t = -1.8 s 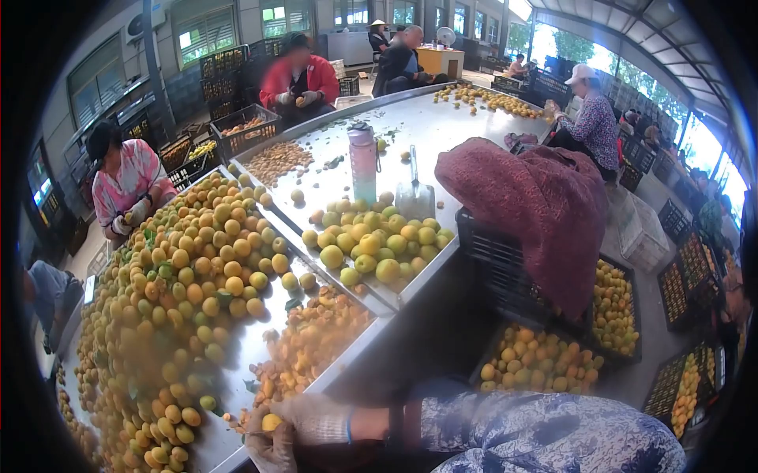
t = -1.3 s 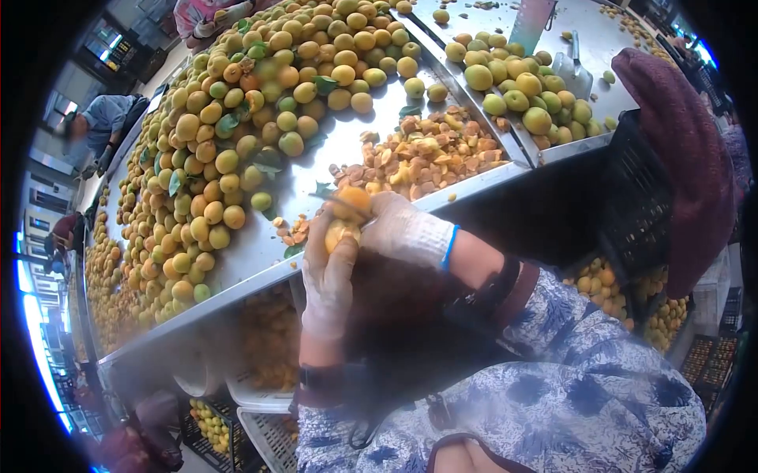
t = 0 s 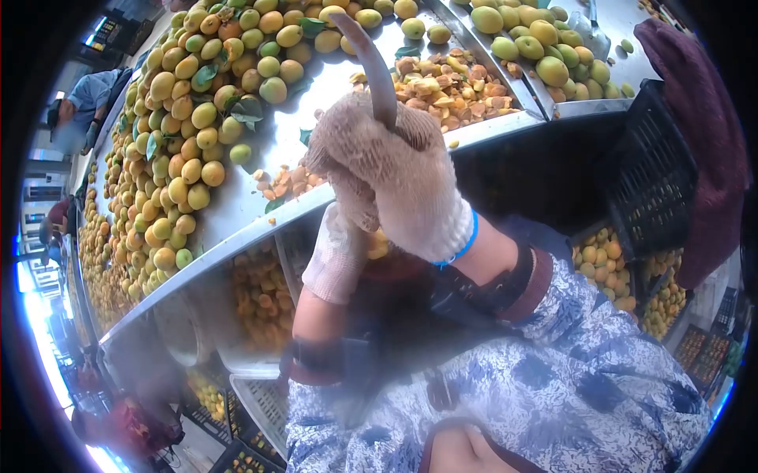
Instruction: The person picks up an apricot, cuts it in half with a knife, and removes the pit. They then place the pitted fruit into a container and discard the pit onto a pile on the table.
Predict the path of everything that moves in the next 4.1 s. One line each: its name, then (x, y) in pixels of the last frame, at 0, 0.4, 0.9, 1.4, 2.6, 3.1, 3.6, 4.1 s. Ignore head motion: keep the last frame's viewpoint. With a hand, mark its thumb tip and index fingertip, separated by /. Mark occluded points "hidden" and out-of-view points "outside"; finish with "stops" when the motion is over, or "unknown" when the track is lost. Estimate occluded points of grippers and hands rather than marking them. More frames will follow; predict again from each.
red-handled curved knife: (384, 124) (404, 126) (391, 123) (378, 120) (402, 77) (376, 80) (380, 105) (367, 116)
orange-yellow apricot: (377, 245) (374, 255) (295, 219) (304, 201) hidden hidden hidden hidden
small green apricot: (240, 154) (240, 154) (240, 154) (240, 154) (240, 154) (212, 196) (185, 246) (233, 430)
left hand: (361, 190)/(365, 206) (342, 180)/(398, 217) (239, 174)/(305, 166) (284, 164)/(310, 170) (241, 387)/(229, 383) (245, 160)/(237, 139) (176, 261)/(181, 235) (238, 433)/(235, 424)
right hand: (336, 121)/(324, 140) (408, 68)/(389, 98) (319, 230)/(307, 200) (360, 119)/(360, 101) (390, 98)/(391, 75) (369, 94)/(369, 62) (364, 113)/(366, 87) (351, 131)/(352, 126)

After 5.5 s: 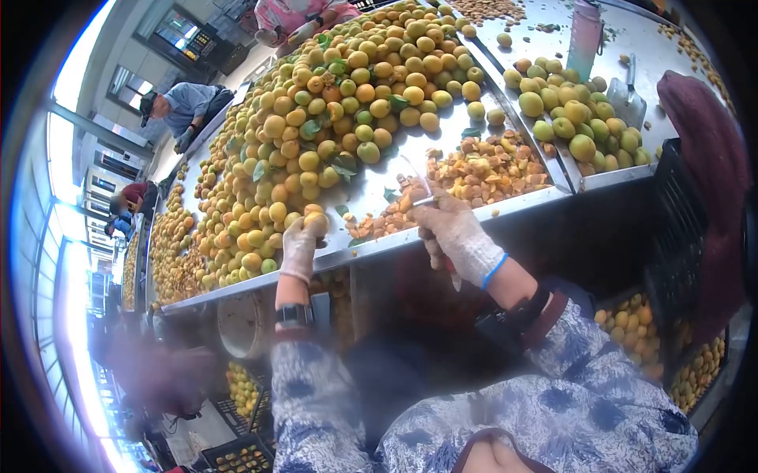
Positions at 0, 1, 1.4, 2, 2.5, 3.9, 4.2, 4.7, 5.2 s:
red-handled curved knife: (431, 207) (396, 250) (396, 256) (399, 261) (398, 243) hidden hidden hidden (410, 237)
yellow apricot: (314, 219) (381, 250) (379, 256) (369, 241) (366, 230) (397, 250) (396, 254) (387, 258) (341, 247)
left hand: (325, 220)/(323, 220) (363, 232)/(380, 232) (361, 230)/(383, 237) (331, 228)/(367, 223) (357, 226)/(376, 223) (396, 244)/(399, 233) (409, 262)/(401, 242) (399, 265)/(389, 249) (362, 248)/(337, 236)
right hand: (417, 214)/(414, 204) (397, 262)/(398, 216) (392, 270)/(390, 246) (398, 273)/(406, 221) (392, 262)/(391, 228) (414, 268)/(410, 237) (410, 269)/(402, 254) (394, 276)/(383, 263) (397, 251)/(395, 233)

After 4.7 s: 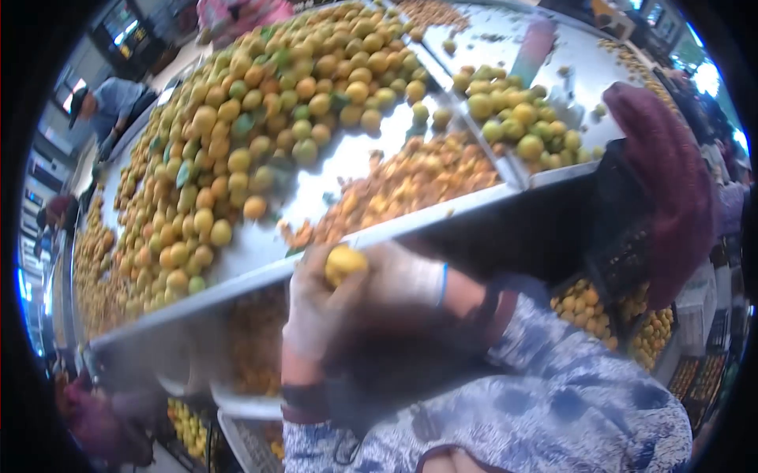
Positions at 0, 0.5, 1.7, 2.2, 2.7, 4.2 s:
red-handled curved knife: hidden (368, 239) (384, 230) (462, 181) (462, 190) (373, 265)
yellow apricot: (346, 265) (287, 256) (346, 253) (374, 263) (395, 267) (350, 276)
left hand: (362, 271)/(347, 254) (311, 256)/(281, 243) (318, 234)/(342, 226) (361, 245)/(374, 249) (386, 246)/(388, 247) (314, 232)/(361, 234)
right hand: (353, 285)/(338, 271) (355, 256)/(350, 236) (354, 235)/(348, 227) (457, 147)/(432, 161) (437, 167)/(421, 175) (361, 275)/(351, 259)

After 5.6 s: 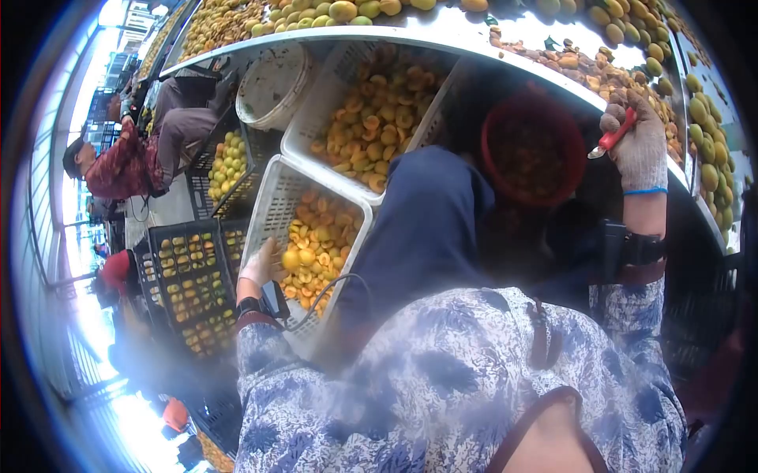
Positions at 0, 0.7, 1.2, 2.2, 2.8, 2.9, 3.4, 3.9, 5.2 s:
red-handled curved knife: (624, 124) (648, 100) (653, 96) (626, 102) (650, 116) (644, 103) (679, 128) (661, 129) (586, 75)
yellow-orange apricot: hidden hidden hidden (611, 87) (583, 76) (613, 76) (679, 92) (656, 88) (558, 64)
sprig of green leaves: hidden hidden hidden (585, 64) (556, 71) (562, 68) (588, 199) hidden hidden
left hand: (276, 242)/(280, 245) outside (512, 6)/outside (577, 10)/(592, 26) (553, 15)/(564, 41) (557, 12)/(571, 38) (614, 158)/(592, 166) (644, 96)/(620, 56) (548, 28)/(564, 58)
right hand: (631, 94)/(623, 94) (658, 85)/(647, 86) (657, 80)/(647, 83) (634, 70)/(613, 73) (656, 85)/(628, 77) (640, 83)/(619, 75) (685, 98)/(674, 99) (667, 95)/(653, 104) (580, 83)/(603, 53)

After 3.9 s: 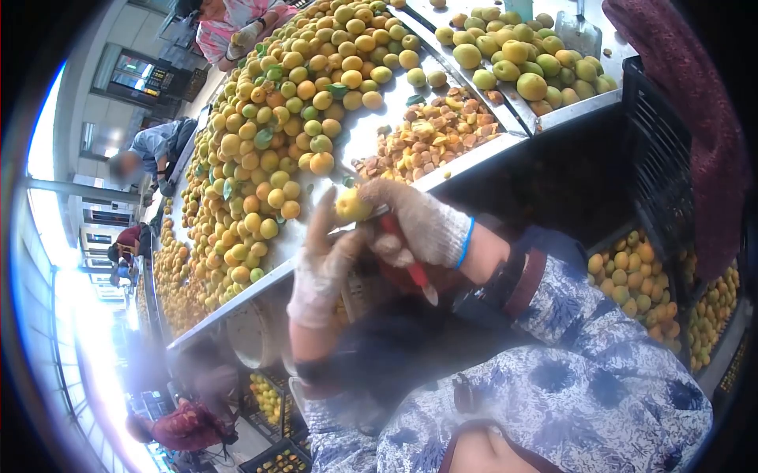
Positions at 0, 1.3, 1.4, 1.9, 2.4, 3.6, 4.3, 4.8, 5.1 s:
red-handled curved knife: (388, 222) (345, 227) (347, 226) (353, 235) (351, 246) (349, 236) (349, 245) (364, 241) (365, 236)
yellow-orange apricot: (353, 206) (333, 234) (335, 234) (332, 244) (328, 237) (317, 224) (323, 235) (340, 231) (346, 236)
left hand: (354, 226)/(337, 195) (303, 227)/(338, 215) (305, 229)/(339, 218) (306, 230)/(339, 230) (299, 234)/(326, 218) (311, 226)/(325, 209) (312, 226)/(329, 218) (356, 234)/(345, 212) (365, 242)/(351, 218)
right hand: (364, 195)/(366, 217) (346, 240)/(341, 190) (348, 241)/(344, 192) (350, 251)/(346, 237) (344, 263)/(350, 229) (349, 250)/(357, 203) (355, 255)/(350, 209) (360, 238)/(362, 215) (357, 243)/(358, 233)

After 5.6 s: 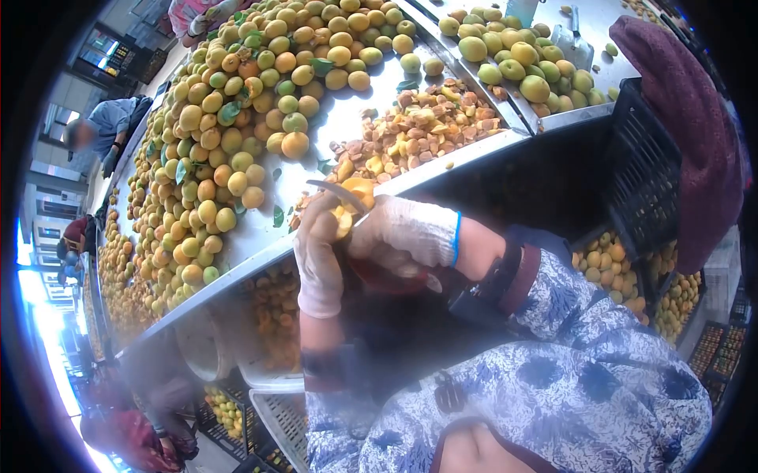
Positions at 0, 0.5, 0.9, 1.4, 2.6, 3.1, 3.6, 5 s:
red-handled curved knife: (370, 218) (371, 197) (360, 216) hidden hidden (435, 141) (433, 114) (380, 322)
yellow-orange apricot: (349, 207) (328, 222) (343, 225) hidden (328, 174) hidden hidden hidden
left hand: (322, 214)/(335, 195) (289, 205)/(333, 197) (308, 211)/(342, 203) (331, 208)/(351, 219) (326, 183)/(313, 185) (215, 317)/(210, 310) (246, 160)/(240, 152) (264, 295)/(312, 277)
right hand: (358, 245)/(367, 240) (348, 216)/(350, 207) (339, 232)/(340, 211) (354, 213)/(364, 211) (413, 127)/(416, 114) (421, 108)/(413, 103) (421, 100)/(419, 101) (387, 328)/(371, 293)

